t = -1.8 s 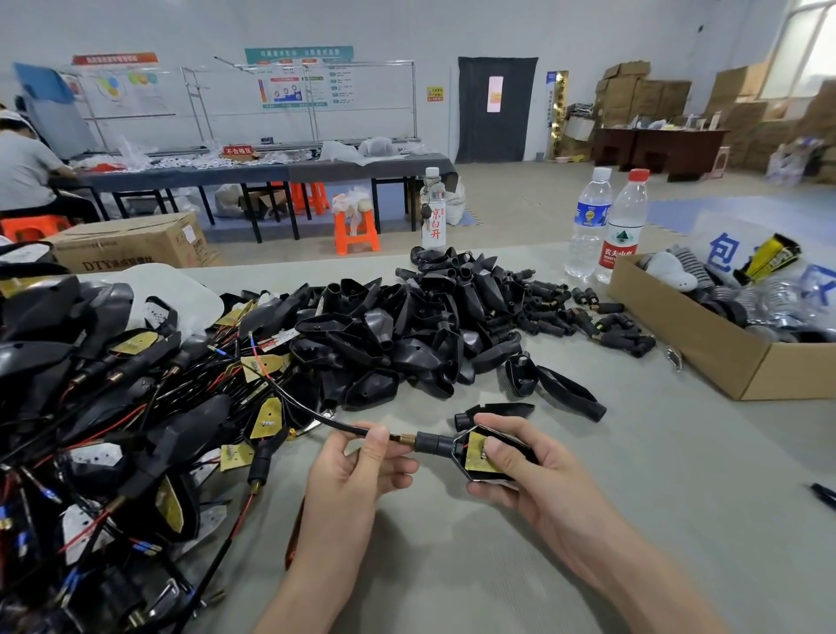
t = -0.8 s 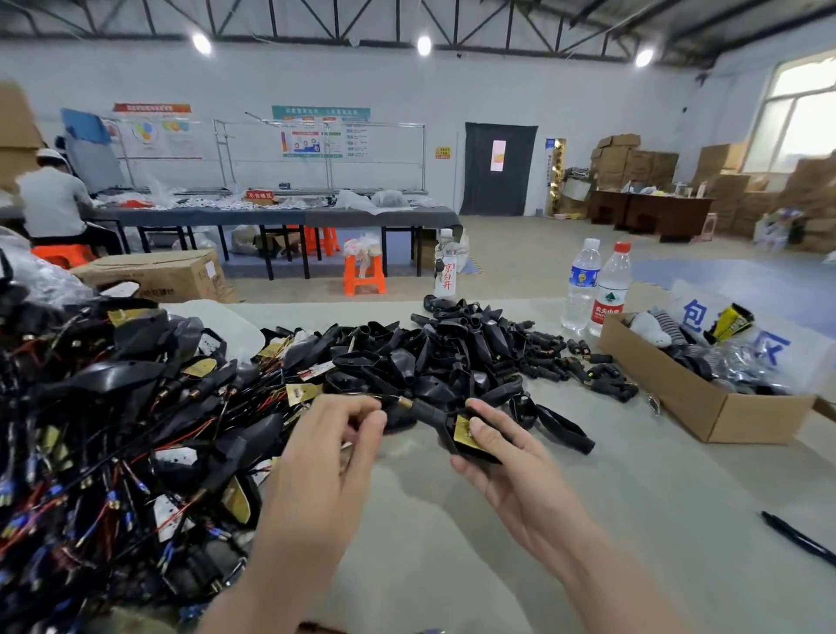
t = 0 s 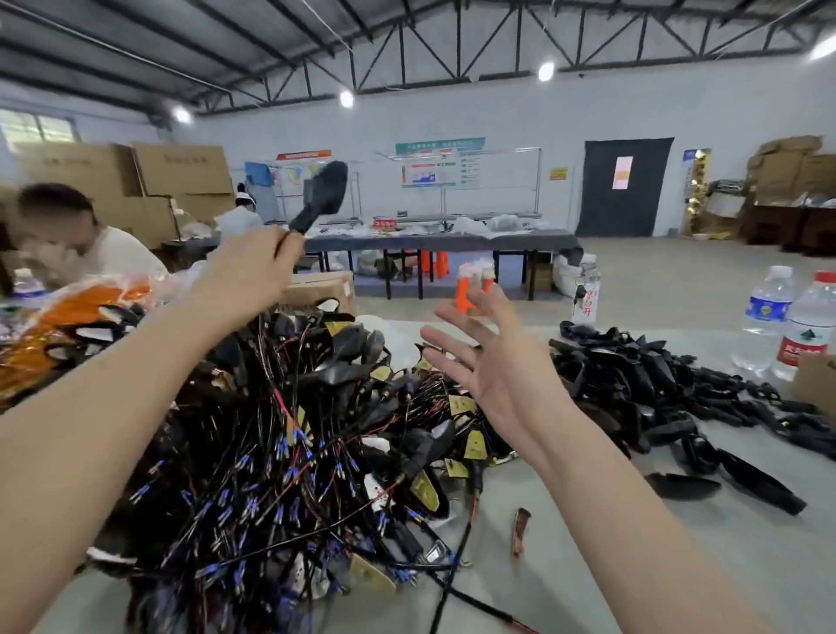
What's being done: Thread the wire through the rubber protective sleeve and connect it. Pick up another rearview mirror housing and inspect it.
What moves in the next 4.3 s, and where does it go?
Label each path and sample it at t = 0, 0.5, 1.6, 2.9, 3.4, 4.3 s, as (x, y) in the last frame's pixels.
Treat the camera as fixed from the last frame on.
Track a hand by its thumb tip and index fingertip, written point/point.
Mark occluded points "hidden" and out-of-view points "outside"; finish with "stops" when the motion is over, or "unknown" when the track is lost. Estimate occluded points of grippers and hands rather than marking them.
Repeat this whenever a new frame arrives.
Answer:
assembled black mirror housing with yellow board, sleeve and wire: (320, 199) (308, 322) hidden hidden hidden hidden
red and black cable with white LED board: hidden hidden hidden (466, 311) (556, 398) (524, 476)
left hand: (297, 233)/(291, 262) (320, 330)/(311, 317) (492, 412)/(492, 412) (473, 255)/(477, 254) (502, 370)/(514, 370) (594, 481)/(600, 494)
right hand: (488, 284)/(457, 288) (516, 349)/(501, 350) (604, 457)/(590, 446) (573, 427)/(558, 411) (627, 406)/(606, 402) (656, 481)/(637, 478)

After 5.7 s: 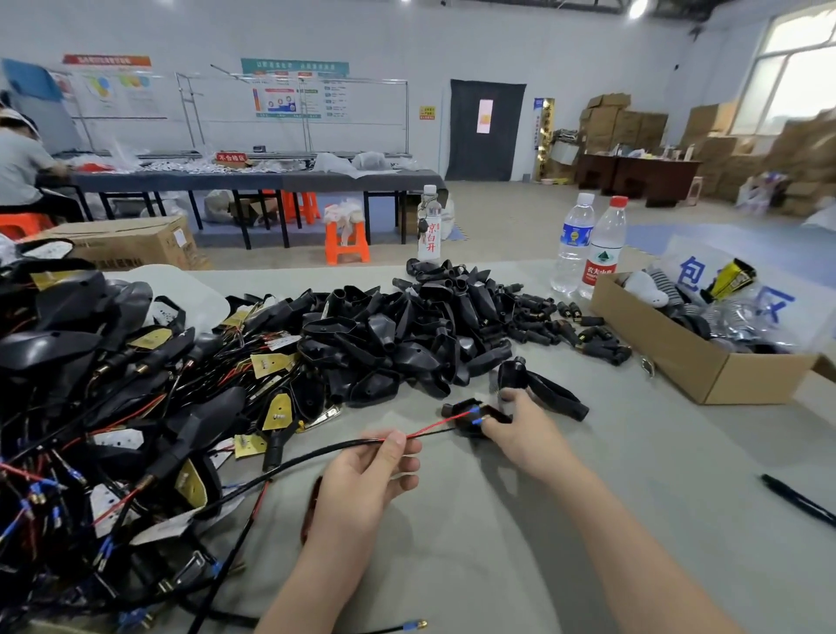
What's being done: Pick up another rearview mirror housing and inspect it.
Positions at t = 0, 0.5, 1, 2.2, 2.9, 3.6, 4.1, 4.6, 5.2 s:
red and black cable with white LED board: (285, 465) (301, 463) (310, 460) (465, 421) (478, 424) (477, 424) (487, 421) (499, 424) (492, 418)
black plastic mirror housing: (473, 417) (479, 436) (468, 435) (415, 438) (411, 442) (410, 443) (406, 439) (395, 442) (382, 438)
left hand: (399, 435)/(408, 442) (410, 441)/(423, 453) (401, 438)/(413, 450) (410, 446)/(404, 435) (412, 453)/(408, 451) (416, 467)/(408, 434) (400, 443)/(392, 434) (380, 439)/(382, 418) (364, 441)/(368, 417)
right hand: (484, 421)/(496, 395) (467, 439)/(471, 429) (447, 446)/(445, 428) (542, 405)/(512, 411) (588, 400)/(553, 396) (525, 415)/(511, 409) (557, 414)/(540, 405) (568, 409)/(552, 403) (564, 400)/(548, 395)

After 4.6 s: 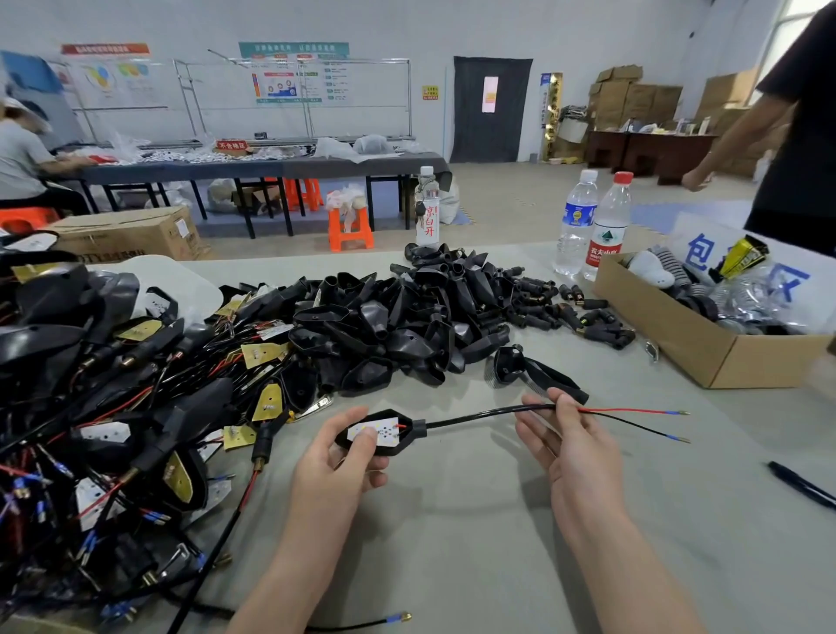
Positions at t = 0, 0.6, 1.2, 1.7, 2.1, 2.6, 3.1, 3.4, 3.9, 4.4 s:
red and black cable with white LED board: (490, 413) (483, 407) (475, 403) (426, 423) (417, 465) (367, 483) (355, 494) (355, 492) (355, 487) (353, 483)
black plastic mirror housing: (383, 433) (369, 429) (358, 428) (330, 452) (285, 482) (289, 478) (277, 479) stops
left hand: (368, 430)/(369, 409) (351, 431)/(354, 407) (334, 428)/(342, 407) (296, 430)/(313, 408) (437, 464)/(441, 446) (467, 423)/(471, 421) (438, 417)/(438, 440) (441, 415)/(443, 431) (423, 404)/(436, 412) (431, 406)/(412, 427)
right hand: (562, 396)/(546, 390) (558, 387)/(542, 382) (548, 387)/(531, 382) (520, 389)/(499, 391) (467, 404)/(443, 407) (490, 395)/(467, 400) (555, 394)/(547, 368) (564, 382)/(562, 378) (592, 348)/(598, 328) (590, 344)/(608, 345)

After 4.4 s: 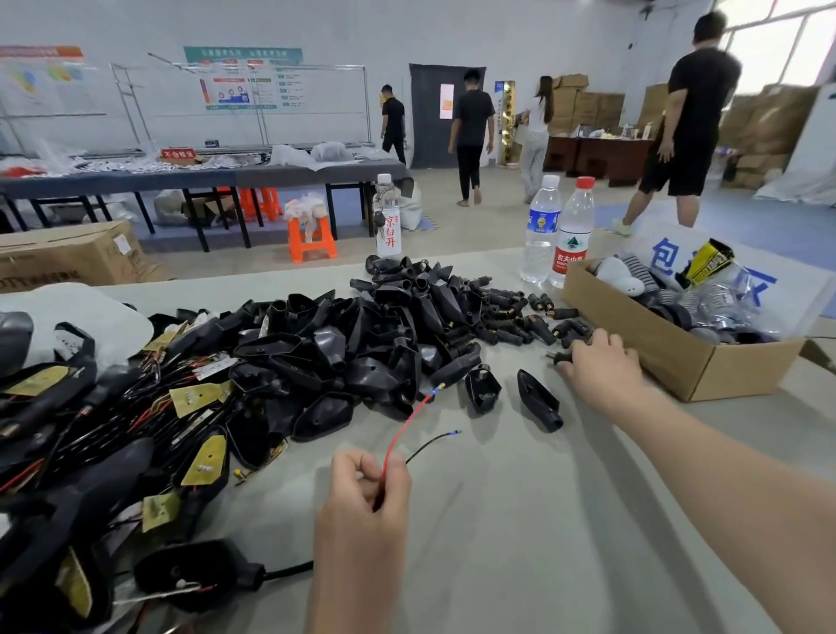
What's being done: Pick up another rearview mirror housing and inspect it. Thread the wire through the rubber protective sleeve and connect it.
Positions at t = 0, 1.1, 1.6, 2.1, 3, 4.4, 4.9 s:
black rubber sleeve with brass threaded end: (564, 357) (509, 441) (482, 447) (486, 441) (466, 455) (490, 446) (498, 445)
left hand: (396, 456)/(374, 483) (408, 456)/(412, 481) (410, 460)/(414, 481) (412, 457)/(419, 477) (416, 461)/(425, 477) (413, 460)/(416, 468) (408, 460)/(422, 463)
right hand: (564, 359)/(583, 358) (513, 429)/(492, 437) (490, 441)/(458, 446) (493, 440)/(463, 445) (492, 441)/(458, 432) (510, 440)/(478, 434) (517, 439)/(489, 434)

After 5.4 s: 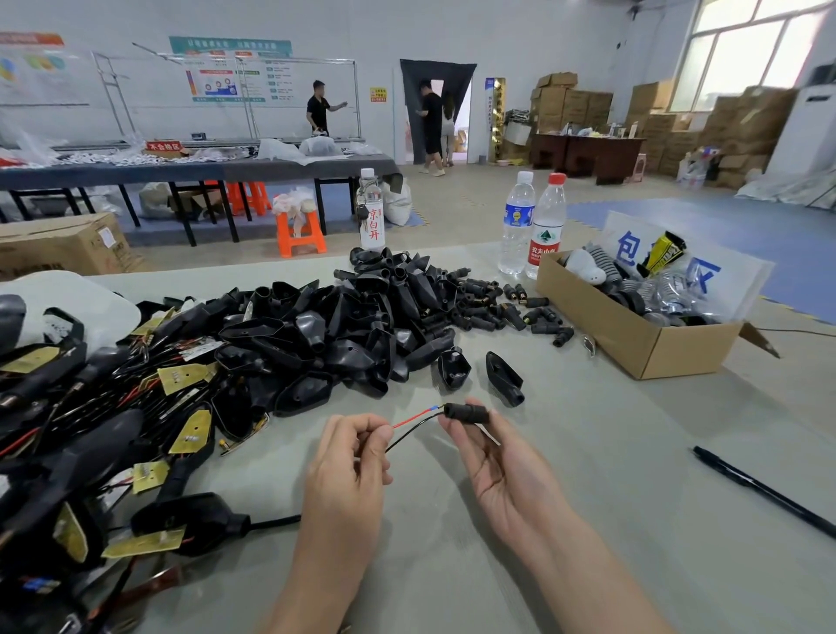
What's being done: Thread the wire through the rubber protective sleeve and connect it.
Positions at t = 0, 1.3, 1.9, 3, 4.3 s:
black rubber sleeve with brass threaded end: (466, 413) (466, 413) (436, 422) (431, 420) (421, 420)
left hand: (380, 429)/(394, 431) (424, 454)/(421, 443) (406, 439)/(411, 443) (395, 431)/(402, 435) (386, 428)/(395, 430)
right hand: (482, 409)/(458, 405) (495, 398)/(464, 396) (465, 404)/(434, 406) (461, 400)/(432, 396) (443, 412)/(423, 395)

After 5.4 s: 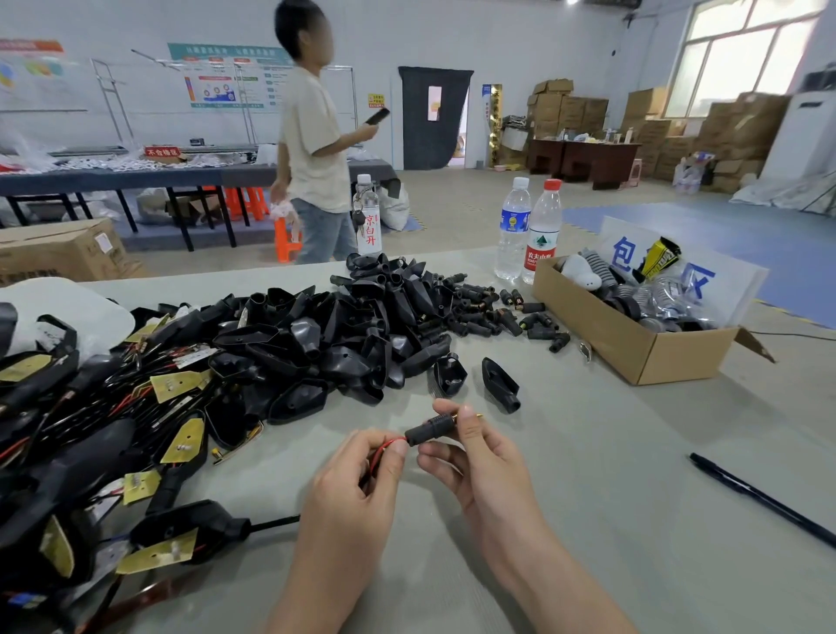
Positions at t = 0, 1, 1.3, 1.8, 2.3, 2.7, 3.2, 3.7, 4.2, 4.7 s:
red and black cable with white LED board: (291, 520) (381, 479) (386, 472) (406, 455) (414, 459) (411, 450) (393, 461) (445, 425) (466, 420) (468, 415)
black plastic mirror housing: (191, 529) (201, 527) (218, 523) (243, 505) (249, 504) (266, 496) (266, 497) (261, 492) (347, 454) (351, 455)
black rubber sleeve with brass threaded end: (430, 429) (442, 424) (447, 425) (462, 426) (456, 437) (466, 425) (429, 441) (414, 442) (401, 445) (407, 445)
left hand: (399, 452)/(402, 446) (411, 459)/(410, 456) (413, 462)/(407, 447) (408, 463)/(410, 458) (415, 466)/(420, 461) (407, 464)/(405, 456) (402, 463)/(403, 463) (404, 459)/(398, 445) (376, 459)/(371, 454) (388, 460)/(390, 449)
right hand: (460, 405)/(428, 407) (469, 402)/(441, 397) (471, 400)/(447, 395) (490, 396)/(473, 398) (489, 401)/(479, 407) (496, 400)/(482, 403) (462, 404)/(438, 419) (456, 406)/(441, 422) (527, 392)/(508, 400) (430, 435)/(427, 425)

